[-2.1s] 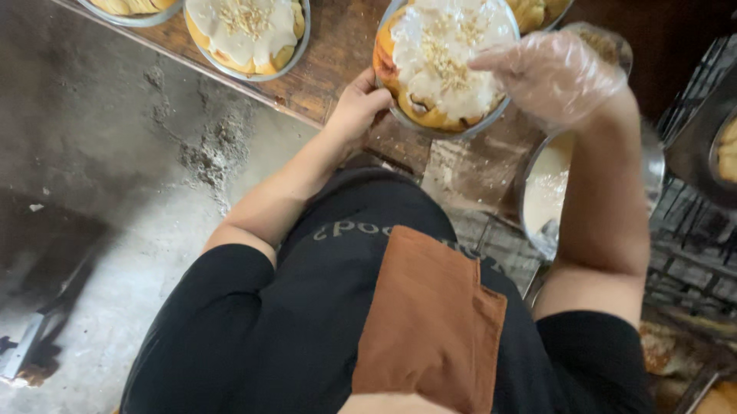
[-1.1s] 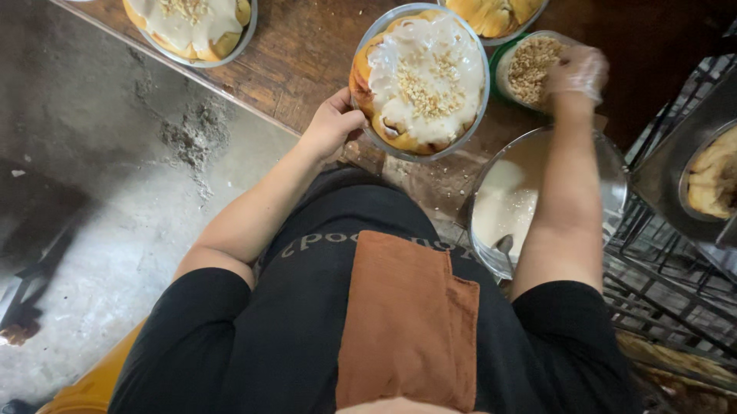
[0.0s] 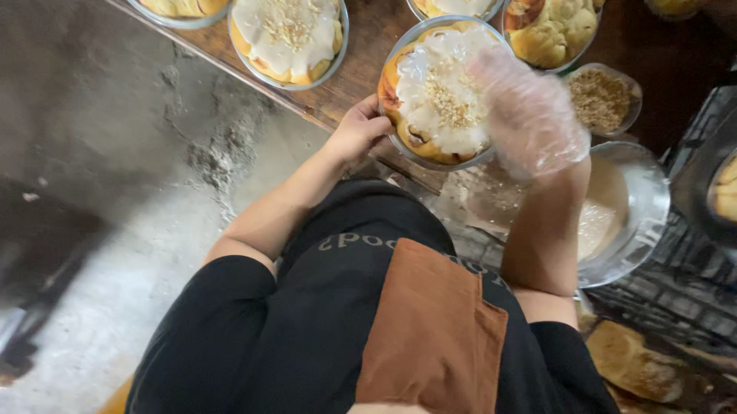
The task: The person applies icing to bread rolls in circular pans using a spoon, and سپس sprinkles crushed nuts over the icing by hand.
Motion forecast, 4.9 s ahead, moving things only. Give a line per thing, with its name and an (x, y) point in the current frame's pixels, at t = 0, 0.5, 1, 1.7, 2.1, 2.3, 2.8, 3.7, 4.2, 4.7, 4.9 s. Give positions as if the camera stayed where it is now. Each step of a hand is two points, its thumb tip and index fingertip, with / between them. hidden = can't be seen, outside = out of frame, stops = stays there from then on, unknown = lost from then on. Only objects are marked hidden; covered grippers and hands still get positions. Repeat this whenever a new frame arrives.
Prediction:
round pan of iced rolls topped with nuts: (447, 92) (495, 75) outside (706, 36) outside outside outside hidden hidden hidden hidden
round pan of golden swirl rolls: (550, 26) (550, 26) (550, 26) (550, 26) (550, 26) (550, 26) (475, 110) (371, 139) (381, 169) (403, 166) (403, 165)
metal spoon: (559, 275) (559, 275) (559, 275) (559, 275) (559, 275) (559, 275) (559, 275) (485, 232) (502, 213) (472, 219) (472, 193)
left hand: (389, 128)/(399, 107) (414, 106)/(430, 81) (599, 7)/outside (694, 13)/(682, 21) outside/(424, 6) (406, 3)/(415, 10) (357, 52)/(369, 36) (324, 150)/(326, 144) (298, 150)/(301, 148) (340, 165)/(344, 156) (357, 178)/(359, 170)
right hand: (498, 97)/(478, 65) (553, 96)/(567, 74) (637, 226)/(638, 218) (626, 226)/(629, 217) (551, 193)/(549, 182) (515, 206)/(513, 194) (467, 282)/(466, 270) (490, 240)/(500, 241) (517, 224)/(507, 221) (474, 231)/(472, 222) (474, 210)/(475, 199)

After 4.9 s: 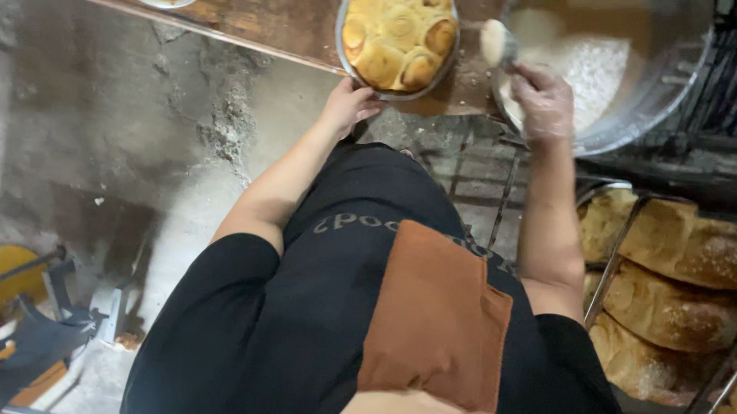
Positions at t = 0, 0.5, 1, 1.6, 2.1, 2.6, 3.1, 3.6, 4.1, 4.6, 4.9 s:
round pan of golden swirl rolls: (397, 40) (408, 54) (414, 51) (412, 48) (421, 31) (438, 42) (427, 47) (420, 44) (411, 17) (424, 31) (427, 30)
metal spoon: (507, 55) (431, 63) (439, 71) (476, 90) (554, 74) (481, 50) (464, 64) (467, 88) (541, 67) (451, 57) (435, 65)
left hand: (372, 88)/(372, 79) (371, 84)/(371, 75) (365, 57)/(367, 46) (362, 20)/(363, 7) (390, 83)/(386, 69) (393, 62)/(392, 48) (381, 29)/(380, 22) (374, 13)/(374, 2) (387, 76)/(385, 60) (406, 81)/(407, 55) (406, 78)/(407, 58)
right hand: (516, 79)/(514, 63) (460, 74)/(452, 66) (467, 85)/(460, 74) (510, 111)/(503, 95) (553, 102)/(551, 88) (497, 49)/(485, 34) (492, 68)/(477, 61) (507, 100)/(504, 110) (549, 90)/(546, 78) (483, 60)/(468, 64) (470, 92)/(458, 80)

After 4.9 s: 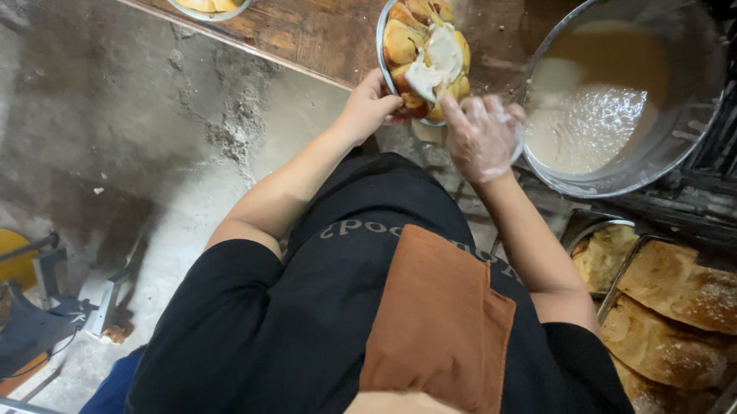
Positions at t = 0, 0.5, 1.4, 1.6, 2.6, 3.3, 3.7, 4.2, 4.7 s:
round pan of golden swirl rolls: (423, 58) (426, 60) (422, 43) (419, 54) (415, 58) (429, 47) (435, 53) (426, 47) (438, 43)
metal spoon: (428, 90) (432, 109) (445, 58) (455, 60) (541, 103) (446, 59) (455, 55) (530, 133) (483, 63)
left hand: (400, 100)/(402, 80) (391, 90)/(395, 70) (396, 92)/(395, 72) (393, 93)/(393, 68) (360, 58)/(359, 48) (400, 84)/(399, 69) (403, 78)/(404, 61) (366, 64)/(363, 47) (413, 87)/(411, 72)
right hand: (460, 120)/(448, 108) (467, 145)/(467, 132) (464, 98)/(455, 80) (474, 86)/(463, 74) (539, 117)/(537, 113) (468, 97)/(461, 74) (476, 87)/(470, 67) (542, 147)/(542, 138) (496, 87)/(491, 77)

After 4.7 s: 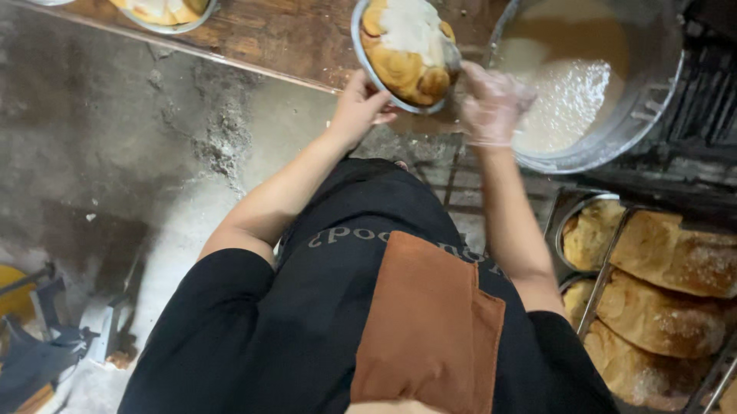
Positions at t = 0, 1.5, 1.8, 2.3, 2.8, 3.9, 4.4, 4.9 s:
round pan of golden swirl rolls: (407, 47) (385, 47) (375, 45) (389, 43) (392, 49) (376, 47) stops
metal spoon: (454, 62) (449, 84) (495, 87) (431, 56) (419, 53) (512, 112) (451, 65) (416, 65)
left hand: (387, 93)/(383, 78) (351, 74)/(350, 63) (330, 78)/(323, 64) (371, 91)/(371, 79) (380, 88)/(379, 76) (319, 68)/(316, 55) (355, 94)/(354, 76) (352, 85)/(352, 66)
right hand: (469, 85)/(463, 75) (488, 102)/(470, 91) (500, 99)/(504, 94) (465, 78)/(451, 60) (443, 81)/(435, 59) (531, 130)/(524, 118) (475, 95)/(467, 78) (433, 95)/(423, 73)

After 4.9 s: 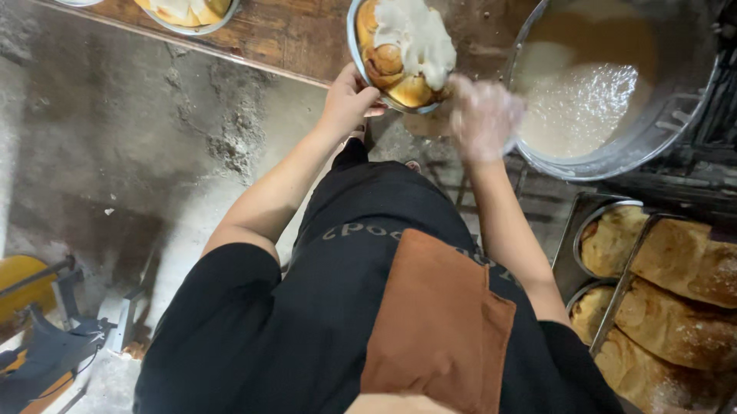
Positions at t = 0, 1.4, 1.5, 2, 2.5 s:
round pan of golden swirl rolls: (401, 51) (419, 54) (419, 53) (423, 51) (425, 57)
metal spoon: (440, 74) (458, 67) (445, 78) (443, 79) (443, 97)
left hand: (375, 92)/(375, 73) (393, 100)/(394, 84) (395, 97)/(398, 80) (401, 97)/(402, 78) (405, 94)/(406, 73)
right hand: (457, 103)/(447, 81) (486, 89)/(469, 79) (469, 102)/(456, 86) (463, 112)/(455, 96) (468, 127)/(456, 108)

